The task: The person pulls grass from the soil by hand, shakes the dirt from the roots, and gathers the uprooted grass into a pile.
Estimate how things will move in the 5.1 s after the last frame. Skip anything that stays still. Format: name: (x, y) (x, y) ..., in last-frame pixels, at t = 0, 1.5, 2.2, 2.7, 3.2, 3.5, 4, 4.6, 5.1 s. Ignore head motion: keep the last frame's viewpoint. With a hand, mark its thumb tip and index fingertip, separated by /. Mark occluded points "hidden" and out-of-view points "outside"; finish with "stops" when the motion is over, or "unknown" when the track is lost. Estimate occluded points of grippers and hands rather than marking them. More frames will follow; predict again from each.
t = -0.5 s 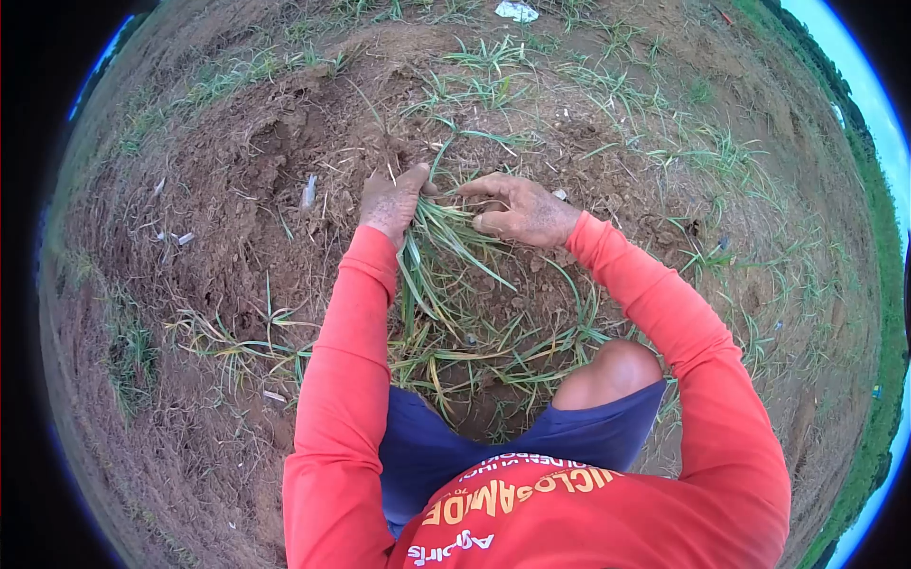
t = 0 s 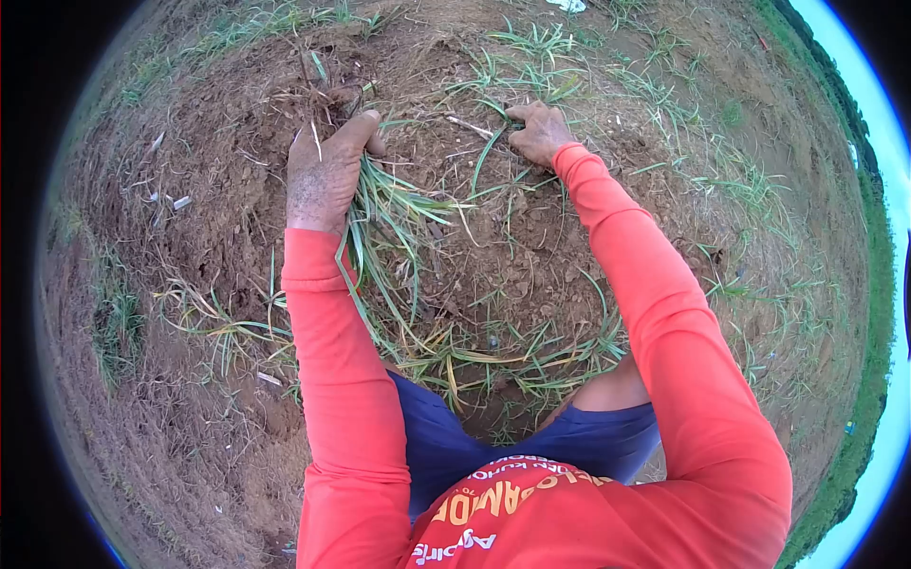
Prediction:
bunch of grass with muddy roots: (356, 178) (344, 189) (378, 183) (384, 186) (354, 172) (371, 167) (372, 172) (442, 168) (362, 161)
small grass tuft: (548, 88) (545, 86) (582, 89) hidden hidden hidden hidden hidden hidden
grass tuft with soil clump: hidden hidden hidden hidden (526, 96) (545, 95) (537, 83) (485, 98) hidden
left hand: (375, 116)/(372, 121) (364, 133)/(357, 132) (410, 145)/(400, 137) (408, 161)/(396, 139) (370, 130)/(361, 115) (383, 130)/(372, 114) (387, 133)/(377, 118) (462, 147)/(455, 125) (374, 123)/(362, 115)
right hand: (513, 135)/(510, 113) (537, 91)/(545, 87) (568, 107)/(569, 111) (525, 115)/(523, 107) (524, 100)/(531, 98) (538, 104)/(552, 104) (557, 70)/(568, 66) (483, 103)/(479, 94) (499, 108)/(498, 99)

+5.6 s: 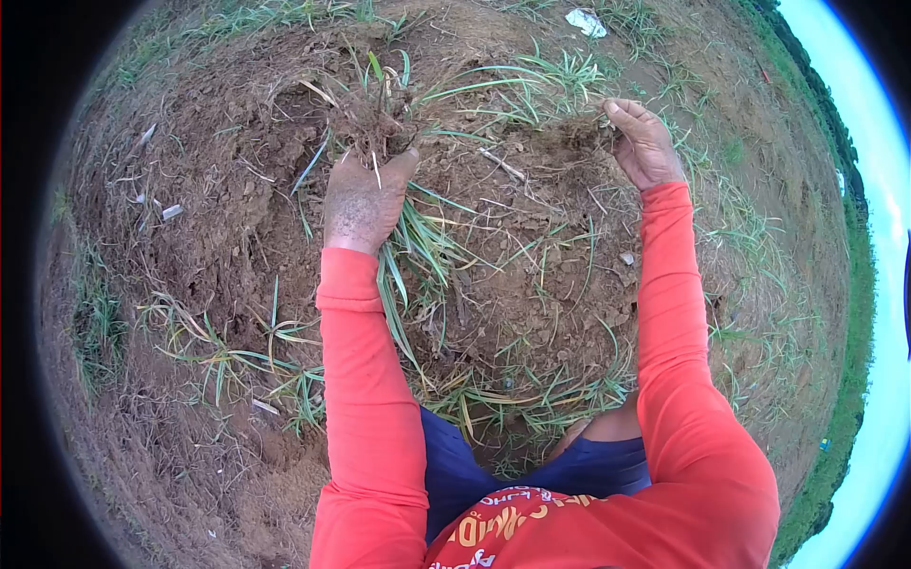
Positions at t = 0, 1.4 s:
bunch of grass with muddy roots: (391, 196) (415, 202)
left hand: (413, 155)/(397, 137) (437, 162)/(414, 145)
right hand: (588, 125)/(583, 124) (598, 102)/(604, 113)

